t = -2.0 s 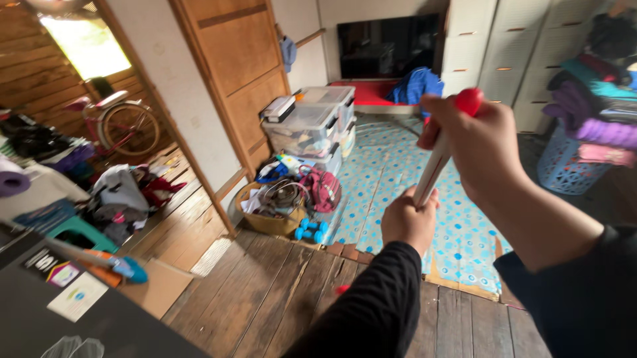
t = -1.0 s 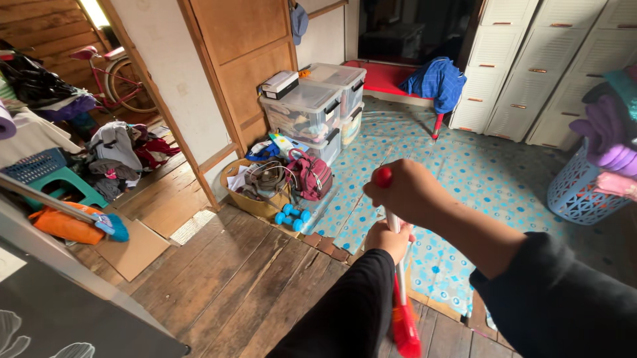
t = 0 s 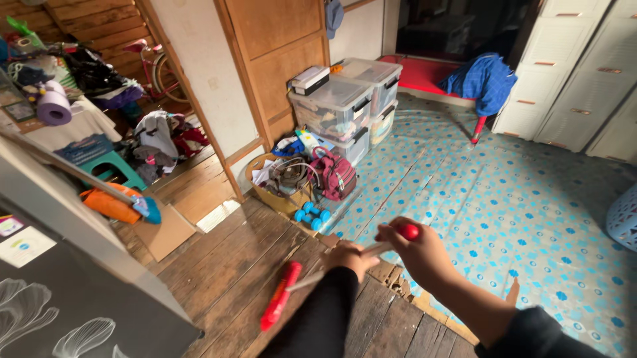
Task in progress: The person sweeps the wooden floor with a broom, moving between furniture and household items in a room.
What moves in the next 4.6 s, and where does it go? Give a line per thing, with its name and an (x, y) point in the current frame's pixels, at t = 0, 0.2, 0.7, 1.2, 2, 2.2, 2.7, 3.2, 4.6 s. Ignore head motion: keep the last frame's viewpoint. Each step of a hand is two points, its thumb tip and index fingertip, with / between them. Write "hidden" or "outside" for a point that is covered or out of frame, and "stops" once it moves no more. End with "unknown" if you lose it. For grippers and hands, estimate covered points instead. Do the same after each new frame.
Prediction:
red broom with white handle: (320, 275) (409, 233) (431, 197) (325, 165) (359, 157) (363, 160) (350, 136) (332, 178) (374, 176)
left hand: (379, 257)/(365, 256) (425, 239)/(410, 240) (448, 200)/(445, 205) (346, 167)/(339, 177) (380, 166)/(376, 182) (386, 170)/(377, 189) (368, 143)/(363, 162) (344, 190)/(338, 195) (395, 185)/(386, 194)
right hand: (384, 231)/(381, 240) (429, 192)/(425, 205) (434, 137)/(432, 150) (353, 113)/(349, 132) (347, 115)/(351, 129) (348, 120)/(352, 134) (371, 73)/(369, 80) (343, 150)/(340, 159) (408, 135)/(402, 146)

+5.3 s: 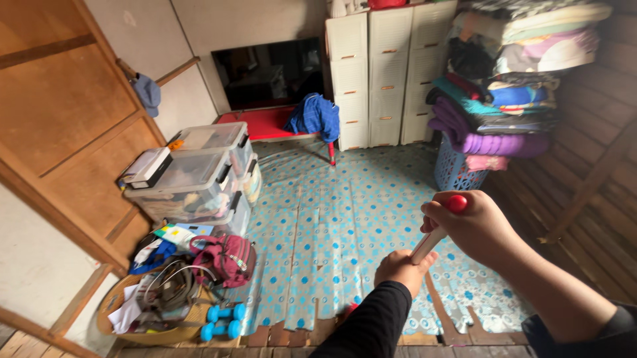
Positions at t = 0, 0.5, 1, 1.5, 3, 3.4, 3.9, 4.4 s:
red broom with white handle: (419, 254) (453, 230) (446, 262) (444, 283) (465, 250) (507, 255) (477, 259) (456, 259)
left hand: (437, 254)/(424, 268) (466, 225)/(453, 242) (444, 248)/(446, 271) (445, 266)/(442, 276) (477, 240)/(465, 251) (504, 244)/(504, 267) (479, 248)/(474, 260) (460, 250)/(457, 255)
right hand: (427, 209)/(430, 226) (475, 164)/(465, 173) (437, 195)/(457, 211) (440, 269)/(460, 278) (461, 225)/(466, 235) (504, 176)/(542, 198) (475, 218)/(487, 236) (450, 239)/(459, 247)

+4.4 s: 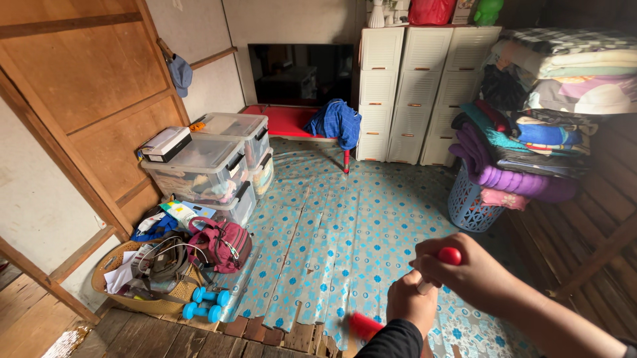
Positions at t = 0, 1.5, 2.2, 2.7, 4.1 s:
red broom with white handle: (424, 287) (351, 196) (302, 223) (358, 199) (364, 201)
left hand: (434, 278)/(431, 283) (368, 205)/(367, 211) (312, 232)/(307, 233) (372, 206)/(375, 214) (384, 212)/(383, 223)
right hand: (415, 265)/(424, 275) (363, 139)/(364, 156) (310, 209)/(311, 218) (358, 156)/(360, 169) (363, 152)/(365, 166)

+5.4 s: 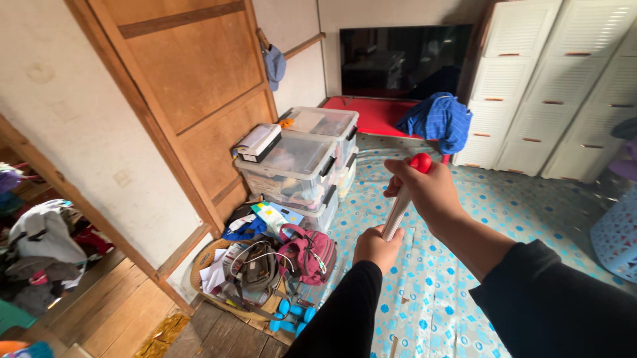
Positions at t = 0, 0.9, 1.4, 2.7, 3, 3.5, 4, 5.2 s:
red broom with white handle: (390, 229) (485, 275) (619, 311) outside outside outside outside outside
left hand: (401, 230)/(397, 234) (486, 260)/(472, 273) (612, 293)/(572, 303) outside outside outside outside outside
right hand: (391, 162)/(396, 177) (496, 207)/(520, 226) outside outside outside (623, 327)/(599, 333) outside outside

